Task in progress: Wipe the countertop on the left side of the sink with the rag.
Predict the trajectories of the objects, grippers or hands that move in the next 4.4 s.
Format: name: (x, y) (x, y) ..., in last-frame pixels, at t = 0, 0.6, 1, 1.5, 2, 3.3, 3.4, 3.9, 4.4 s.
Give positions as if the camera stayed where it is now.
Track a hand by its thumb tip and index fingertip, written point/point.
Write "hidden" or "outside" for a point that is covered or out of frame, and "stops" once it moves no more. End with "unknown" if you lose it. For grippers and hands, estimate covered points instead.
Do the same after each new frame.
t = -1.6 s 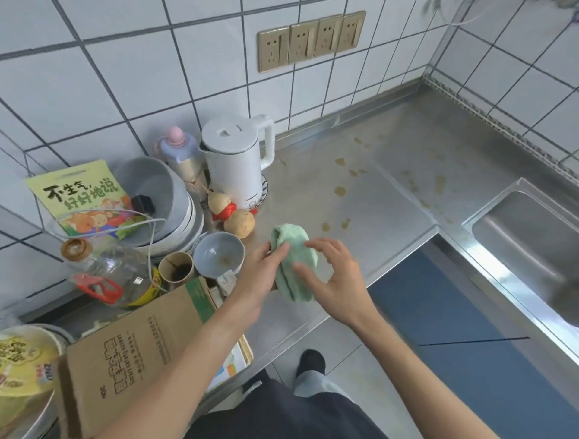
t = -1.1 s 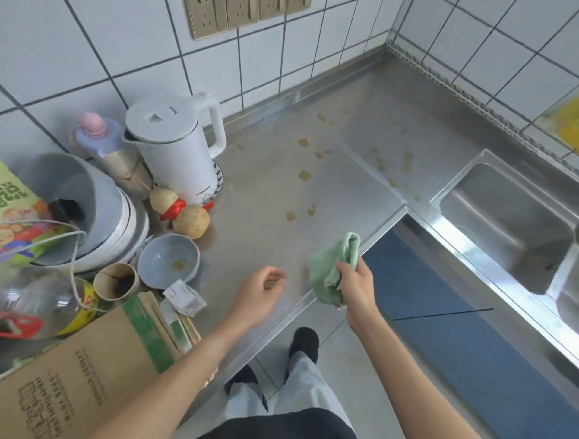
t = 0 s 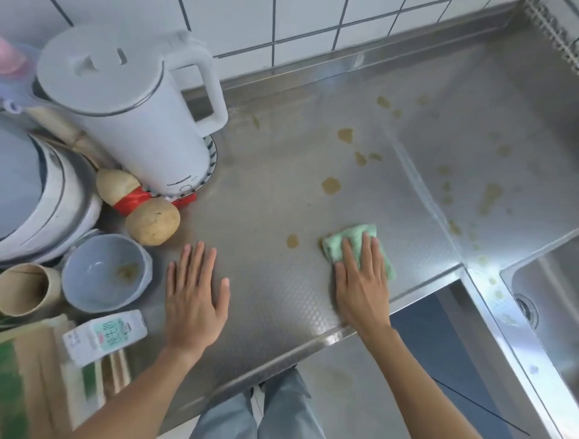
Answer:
green cleaning rag: (356, 251) (316, 255) (260, 266) (246, 224) (334, 228) (352, 183) (313, 185) (340, 164) (359, 188)
left hand: (219, 278)/(205, 250) (216, 277)/(203, 249) (216, 279)/(198, 248) (215, 277)/(199, 250) (215, 277)/(198, 249) (258, 219)/(239, 196) stops
right hand: (340, 264)/(347, 246) (304, 273)/(303, 250) (251, 287)/(243, 266) (237, 242)/(230, 219) (315, 232)/(325, 213) (337, 195)/(337, 175) (301, 202)/(295, 181) (327, 177)/(325, 157) (348, 206)/(345, 186)

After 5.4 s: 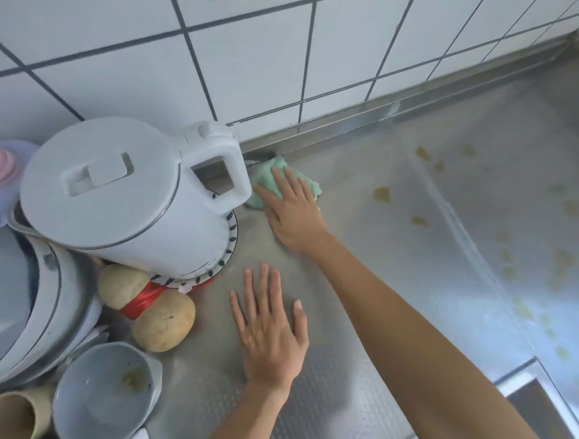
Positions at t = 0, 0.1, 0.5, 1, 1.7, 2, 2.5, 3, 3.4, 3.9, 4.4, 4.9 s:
green cleaning rag: (280, 185) (293, 212) (343, 242) (446, 282) (468, 260) (422, 279) (403, 208) (425, 181) (426, 222) (365, 199) (410, 245) (473, 293)
left hand: (291, 302)/(269, 272) (291, 302)/(269, 273) (291, 302)/(268, 272) (290, 303)/(269, 274) (361, 269)/(350, 240) (360, 270)/(348, 239) (359, 269)/(347, 240) (361, 269)/(349, 240) (361, 269)/(349, 240) (359, 269)/(347, 239) (362, 271)/(350, 239) (378, 285)/(376, 256)
right hand: (271, 206)/(259, 185) (289, 235)/(276, 215) (326, 261)/(324, 238) (423, 287)/(432, 267) (449, 271)/(451, 248) (414, 301)/(401, 277) (392, 225)/(385, 203) (408, 191)/(405, 171) (422, 243)/(407, 223) (360, 220)/(345, 201) (398, 263)/(393, 239) (452, 304)/(456, 275)

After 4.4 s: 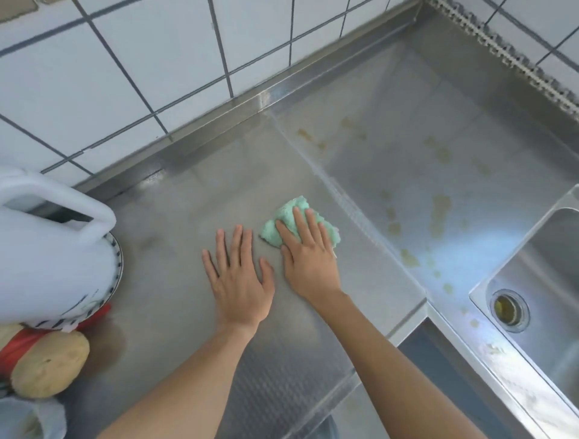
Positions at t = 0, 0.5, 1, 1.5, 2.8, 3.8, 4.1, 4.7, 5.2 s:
green cleaning rag: (299, 226) (360, 257) (441, 280) (425, 276) (469, 227) (368, 202) (422, 185) (402, 173) (341, 161)
left hand: (261, 262)/(244, 234) (276, 271)/(271, 244) (329, 262)/(321, 231) (329, 261)/(322, 231) (328, 219)/(311, 198) (328, 221)/(310, 197) (327, 220)/(309, 199) (290, 181)/(266, 163) (290, 183)/(266, 162)
right hand: (290, 246)/(284, 224) (343, 271)/(345, 244) (429, 293)/(437, 267) (415, 294)/(415, 266) (457, 243)/(453, 221) (363, 220)/(349, 202) (417, 203)/(406, 184) (398, 192)/(385, 175) (336, 180)/(323, 164)

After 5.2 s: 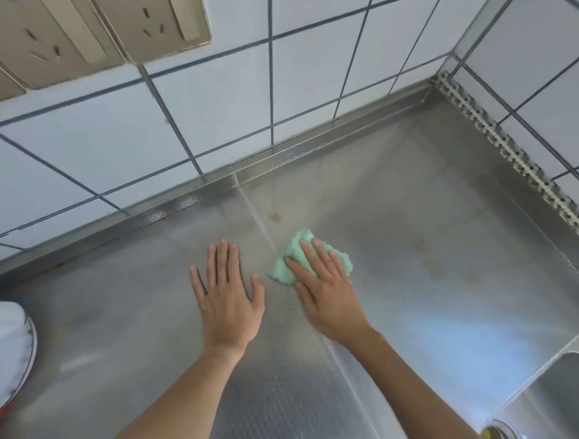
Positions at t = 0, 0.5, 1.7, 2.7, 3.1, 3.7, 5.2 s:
green cleaning rag: (309, 259) (281, 203) (363, 239) (473, 355) (420, 267) (421, 227) (430, 211)
left hand: (250, 276)/(227, 247) (247, 276)/(225, 248) (248, 276)/(227, 250) (363, 287)/(349, 259) (363, 289)/(349, 257) (361, 288)/(347, 257) (378, 235)/(362, 210)
right hand: (300, 282)/(290, 258) (268, 219)/(264, 196) (345, 249)/(347, 226) (458, 376)/(455, 343) (408, 280)/(404, 255) (406, 242)/(403, 217) (422, 227)/(411, 208)

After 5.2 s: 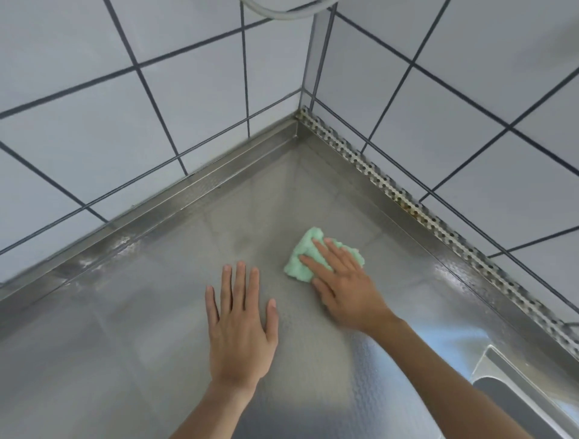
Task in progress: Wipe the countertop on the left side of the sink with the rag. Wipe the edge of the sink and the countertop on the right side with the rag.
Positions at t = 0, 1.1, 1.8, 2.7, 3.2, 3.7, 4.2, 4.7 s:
green cleaning rag: (322, 257) (323, 302) outside outside outside outside outside outside
left hand: (267, 300)/(250, 270) (273, 300)/(255, 272) outside outside outside outside outside outside
right hand: (316, 278)/(303, 257) (315, 325)/(306, 296) outside/(329, 430) outside outside outside outside outside

